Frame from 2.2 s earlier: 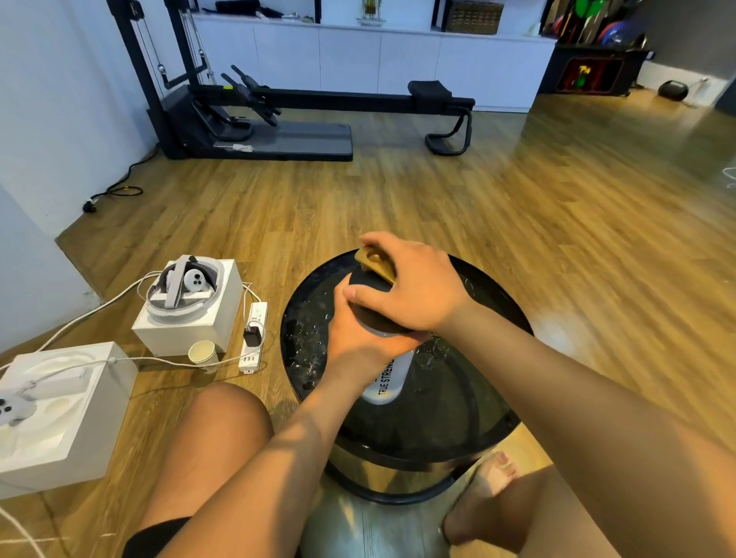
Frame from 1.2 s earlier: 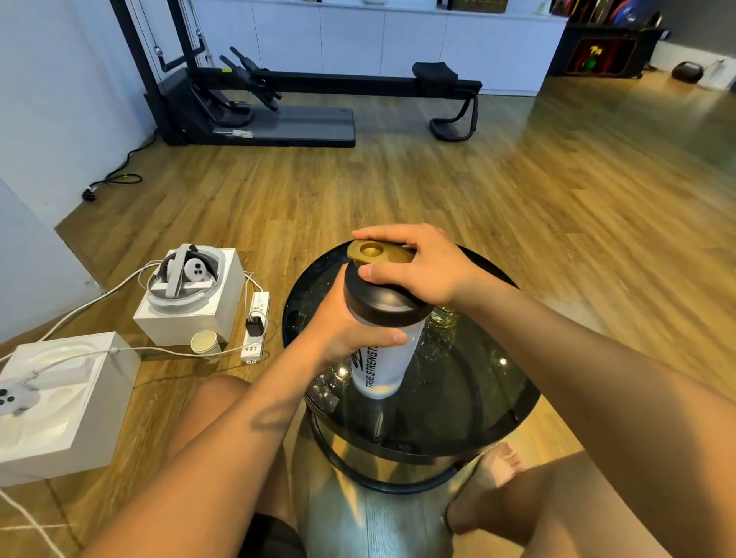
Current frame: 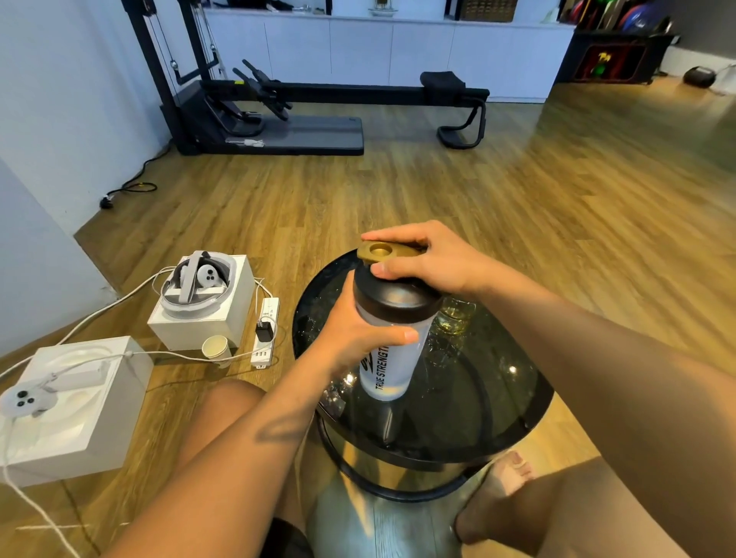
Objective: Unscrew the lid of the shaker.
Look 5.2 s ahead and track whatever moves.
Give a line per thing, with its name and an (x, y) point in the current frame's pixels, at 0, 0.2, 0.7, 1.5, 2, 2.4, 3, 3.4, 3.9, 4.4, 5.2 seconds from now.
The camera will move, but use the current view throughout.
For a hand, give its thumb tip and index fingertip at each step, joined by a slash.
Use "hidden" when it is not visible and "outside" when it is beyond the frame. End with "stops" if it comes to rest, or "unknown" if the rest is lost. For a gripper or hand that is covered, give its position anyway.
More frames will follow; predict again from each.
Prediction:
black shaker lid with gold flip cap: (397, 282) (405, 267) (398, 285) (401, 287) (395, 289) (386, 298) (396, 292) (398, 289) (399, 284) (397, 291) (409, 284)
left hand: (412, 336)/(381, 273) (414, 334)/(380, 276) (423, 332)/(382, 282) (430, 335)/(385, 279) (430, 338)/(387, 274) (408, 339)/(387, 289) (432, 333)/(386, 285) (433, 337)/(389, 283) (431, 339)/(389, 286) (430, 333)/(389, 281) (434, 336)/(393, 277)
right hand: (376, 266)/(364, 236) (380, 253)/(371, 223) (371, 266)/(371, 232) (373, 273)/(361, 239) (363, 292)/(369, 272) (351, 310)/(362, 296) (366, 295)/(382, 277) (366, 276)/(381, 254) (375, 270)/(395, 233) (390, 282)/(358, 271) (440, 246)/(427, 238)

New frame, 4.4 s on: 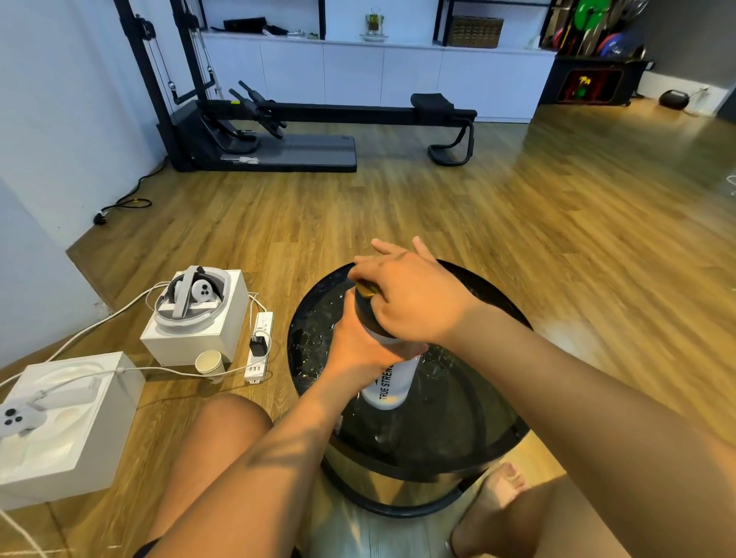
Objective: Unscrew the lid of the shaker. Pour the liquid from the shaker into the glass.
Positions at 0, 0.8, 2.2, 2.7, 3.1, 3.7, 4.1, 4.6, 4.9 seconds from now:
translucent shaker cup: (390, 366) (390, 364) (390, 363) (389, 364) (390, 359) (398, 341) (406, 307) (403, 285) (399, 279)
black shaker lid with gold flip cap: (389, 304) (400, 297) (392, 299) (386, 302) (391, 283) (493, 369) (495, 371) (489, 368) (486, 368)
left hand: (421, 344)/(381, 294) (425, 347)/(385, 290) (422, 352)/(379, 290) (421, 347)/(380, 293) (421, 351)/(382, 290) (427, 357)/(373, 291) (434, 324)/(406, 254) (414, 315)/(422, 251) (411, 312)/(421, 252)
right hand: (382, 294)/(352, 285) (429, 261)/(417, 253) (375, 297)/(356, 265) (361, 317)/(358, 288) (368, 306)/(369, 239) (468, 383)/(492, 339) (471, 390)/(487, 345) (468, 381)/(481, 340) (467, 380)/(480, 339)

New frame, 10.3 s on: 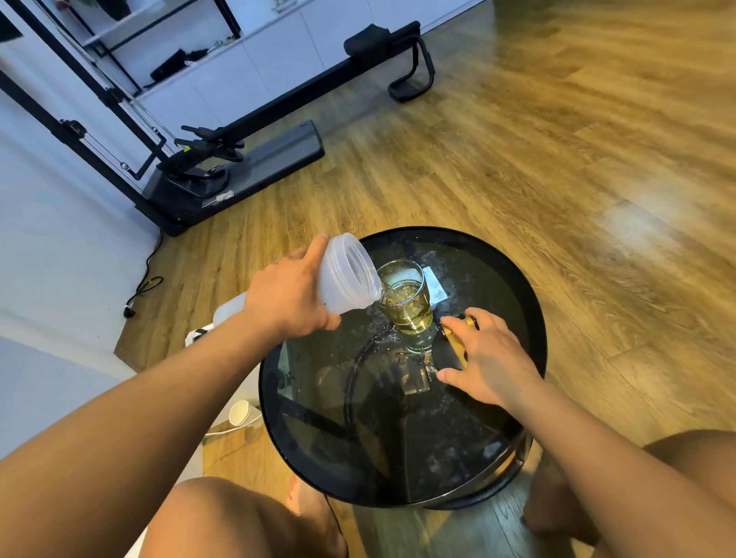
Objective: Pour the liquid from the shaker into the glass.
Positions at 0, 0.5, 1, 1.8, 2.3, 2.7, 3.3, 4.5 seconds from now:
translucent shaker cup: (305, 288) (304, 286) (305, 284) (303, 283) (301, 282) (299, 283) (297, 280) (294, 269)
left hand: (336, 322)/(326, 242) (336, 320)/(327, 240) (337, 319)/(327, 240) (335, 319)/(328, 243) (336, 319)/(328, 243) (333, 319)/(328, 243) (333, 317)/(328, 240) (330, 301)/(332, 223)

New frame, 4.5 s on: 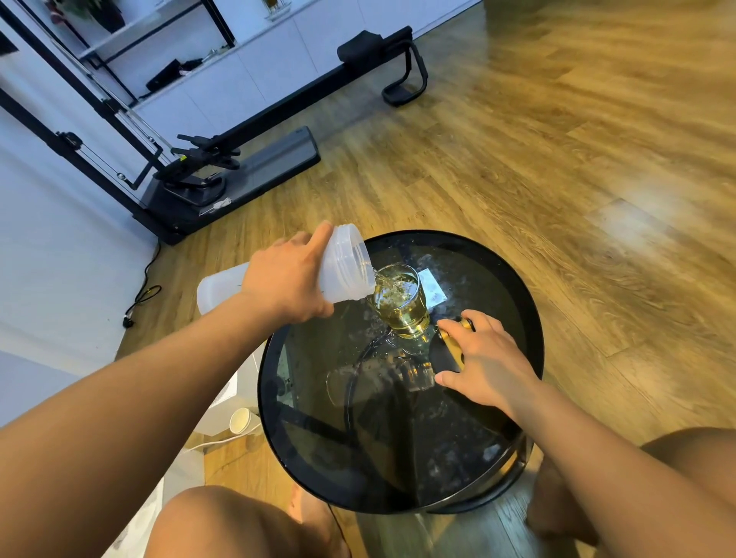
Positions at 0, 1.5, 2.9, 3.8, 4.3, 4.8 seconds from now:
translucent shaker cup: (290, 276) (295, 229) (295, 245) (295, 253) (296, 259) (295, 259)
left hand: (326, 307)/(326, 229) (322, 269)/(351, 214) (331, 280)/(349, 213) (335, 287)/(349, 217) (336, 291)/(346, 220) (337, 293)/(343, 220)

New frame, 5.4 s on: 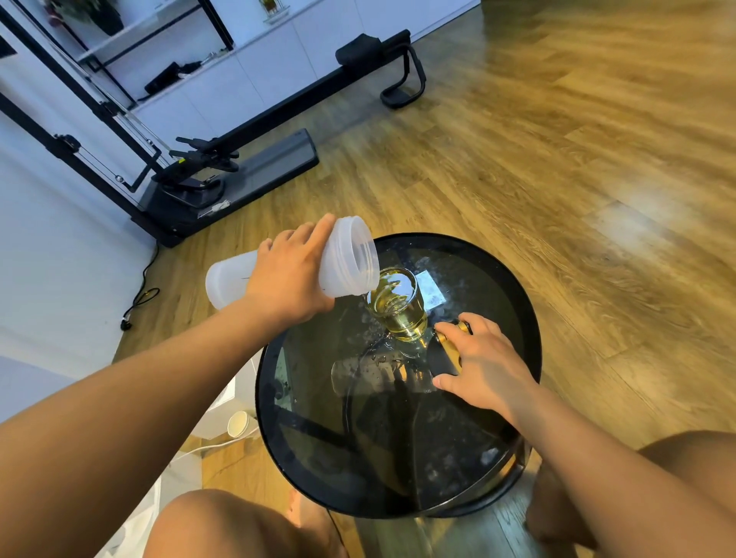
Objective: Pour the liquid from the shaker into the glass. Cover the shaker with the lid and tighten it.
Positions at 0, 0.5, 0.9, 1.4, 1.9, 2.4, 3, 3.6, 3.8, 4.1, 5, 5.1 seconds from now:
translucent shaker cup: (296, 268) (298, 268) (300, 269) (311, 294) (309, 343) (306, 350) (302, 358) (296, 382) (298, 389) (308, 399) (300, 406) (300, 406)
black shaker lid with gold flip cap: (452, 351) (451, 350) (451, 350) (453, 350) (453, 350) (451, 354) (451, 364) (314, 312) (272, 317) (256, 352) stops
left hand: (331, 300)/(332, 224) (338, 298)/(339, 221) (340, 299)/(338, 221) (346, 305)/(294, 242) (337, 337)/(263, 307) (336, 351)/(267, 322) (336, 356)/(262, 323) (332, 388)/(264, 341) (336, 390)/(264, 340) (335, 392)/(275, 336) (324, 392)/(266, 321) (321, 382)/(269, 325)
right hand: (431, 376)/(438, 318) (430, 375)/(437, 317) (430, 375)/(437, 318) (431, 370)/(438, 317) (431, 374)/(438, 318) (429, 374)/(437, 321) (433, 382)/(441, 329) (292, 288)/(291, 250) (246, 304)/(239, 268) (236, 341)/(220, 314) (235, 344)/(218, 325) (237, 343)/(219, 321)

